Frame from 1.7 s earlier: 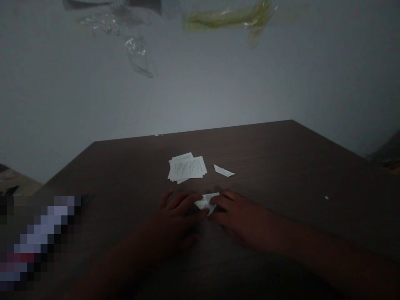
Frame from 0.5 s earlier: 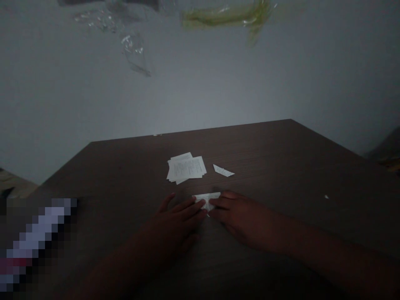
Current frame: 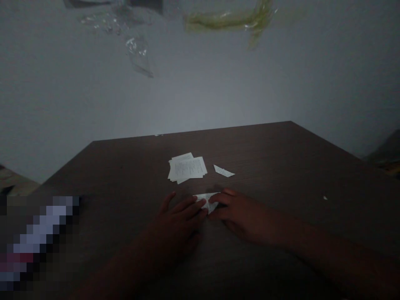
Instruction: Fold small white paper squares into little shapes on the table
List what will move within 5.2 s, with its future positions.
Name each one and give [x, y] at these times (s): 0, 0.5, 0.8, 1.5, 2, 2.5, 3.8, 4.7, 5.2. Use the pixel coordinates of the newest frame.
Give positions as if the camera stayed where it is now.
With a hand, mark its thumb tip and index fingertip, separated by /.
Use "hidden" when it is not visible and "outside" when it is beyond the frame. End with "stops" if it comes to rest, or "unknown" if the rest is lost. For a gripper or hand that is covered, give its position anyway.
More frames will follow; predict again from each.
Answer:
small folded white paper: [208, 202] [208, 201] [207, 203] [207, 201] [207, 202] [207, 201] [209, 202] [208, 217] [207, 216]
left hand: [194, 233]/[208, 214] [195, 234]/[208, 215] [193, 221]/[199, 210] [197, 209]/[202, 202] [191, 205]/[196, 200] [193, 205]/[196, 200] [199, 214]/[206, 210] [189, 208]/[203, 214] [190, 214]/[208, 212]
right hand: [221, 218]/[210, 225] [222, 219]/[212, 227] [219, 219]/[212, 227] [219, 219]/[209, 228] [219, 219]/[208, 227] [219, 220]/[207, 229] [222, 210]/[211, 217] [219, 212]/[206, 215] [215, 216]/[217, 223]

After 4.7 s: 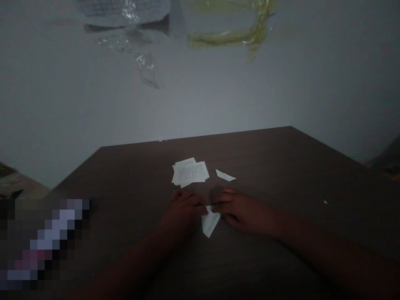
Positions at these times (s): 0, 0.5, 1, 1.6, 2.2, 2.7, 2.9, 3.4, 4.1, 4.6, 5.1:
left hand: [192, 211]/[205, 217] [192, 217]/[210, 215] [194, 220]/[209, 222] [200, 227]/[209, 229] [199, 217]/[210, 216] [196, 215]/[209, 211] [196, 215]/[209, 211] [200, 209]/[205, 208] [188, 225]/[205, 213] [202, 232]/[208, 221] [200, 224]/[210, 220]
right hand: [221, 215]/[208, 218] [217, 219]/[219, 226] [217, 219]/[209, 222] [219, 220]/[211, 224] [220, 223]/[206, 223] [220, 221]/[209, 224] [220, 221]/[208, 224] [221, 222]/[207, 227] [221, 224]/[208, 230] [217, 230]/[206, 223] [217, 230]/[207, 221]

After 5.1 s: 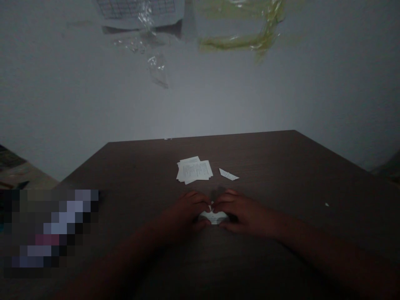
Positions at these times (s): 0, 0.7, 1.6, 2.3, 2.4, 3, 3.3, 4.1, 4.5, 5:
small folded white paper: [214, 217] [215, 215] [214, 208] [211, 203] [211, 204] [207, 206] [206, 205] [207, 205] [209, 205] [210, 206]
left hand: [202, 220]/[212, 217] [206, 212]/[211, 218] [206, 205]/[207, 208] [203, 201]/[206, 203] [202, 203]/[207, 203] [194, 207]/[211, 202] [192, 209]/[211, 203] [197, 210]/[212, 204] stops
right hand: [218, 227]/[208, 217] [215, 216]/[215, 220] [217, 202]/[216, 205] [217, 215]/[206, 211] [217, 216]/[206, 212] [218, 220]/[205, 212] [218, 225]/[202, 218] [217, 222]/[204, 216] [221, 210]/[218, 209] [220, 208]/[215, 208]

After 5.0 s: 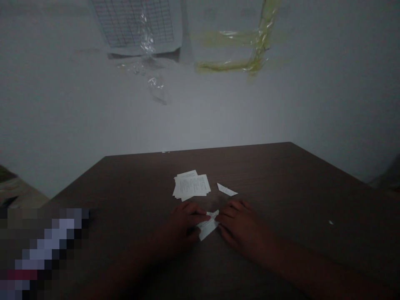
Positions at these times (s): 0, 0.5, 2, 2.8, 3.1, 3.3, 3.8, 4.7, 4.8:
small folded white paper: [209, 224] [215, 232] [217, 231] [215, 230] [215, 227] [214, 228] [214, 228] [215, 231] [216, 232]
left hand: [195, 231]/[210, 222] [206, 240]/[216, 227] [206, 239]/[216, 228] [203, 237]/[213, 229] [202, 238]/[213, 227] [201, 236]/[213, 226] [201, 236]/[209, 222] [201, 235]/[211, 223] [202, 236]/[212, 225]
right hand: [220, 226]/[215, 226] [214, 231]/[214, 227] [218, 213]/[217, 216] [209, 251]/[210, 222] [209, 247]/[209, 217] [212, 234]/[210, 214] [213, 235]/[211, 217] [218, 216]/[217, 214] [216, 227]/[215, 218]

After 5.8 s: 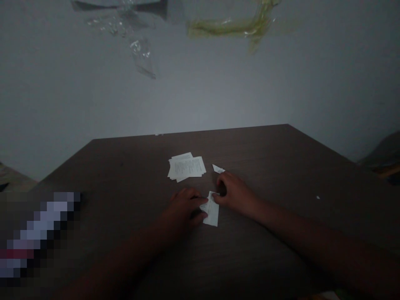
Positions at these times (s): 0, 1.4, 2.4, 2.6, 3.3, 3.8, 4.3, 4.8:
small folded white paper: [211, 209] [208, 211] [205, 207] [205, 207] [207, 206] [206, 197] [206, 197] [202, 193]
left hand: [198, 213]/[208, 203] [196, 215]/[203, 201] [200, 219]/[206, 205] [195, 214]/[203, 206] [200, 217]/[206, 203] [195, 204]/[202, 208] [195, 201]/[196, 208] [192, 196]/[193, 205]
right hand: [213, 195]/[215, 188] [211, 204]/[210, 197] [208, 220]/[199, 213] [206, 220]/[199, 213] [212, 211]/[205, 207] [209, 203]/[208, 207] [209, 193]/[210, 194] [204, 222]/[193, 203]

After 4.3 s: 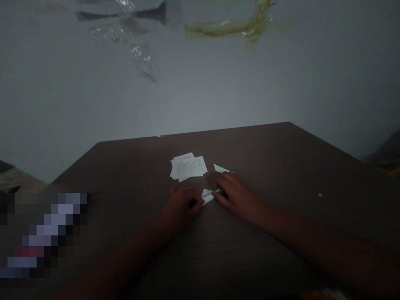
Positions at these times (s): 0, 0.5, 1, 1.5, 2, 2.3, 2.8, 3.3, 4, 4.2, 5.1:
left hand: [198, 200]/[198, 207] [194, 196]/[196, 203] [191, 196]/[204, 196] [194, 199]/[203, 195] [196, 205]/[201, 197] [197, 205]/[201, 199] [195, 204]/[201, 199] [199, 210]/[209, 205] [203, 214]/[209, 206] [205, 214]/[211, 203] [200, 212]/[210, 209]
right hand: [212, 192]/[212, 193] [207, 220]/[196, 202] [206, 225]/[196, 206] [205, 224]/[195, 206] [212, 209]/[200, 200] [217, 202]/[205, 194] [219, 197]/[212, 187] [216, 200]/[212, 201] [218, 188]/[219, 187] [219, 186]/[219, 186] [211, 216]/[215, 209]

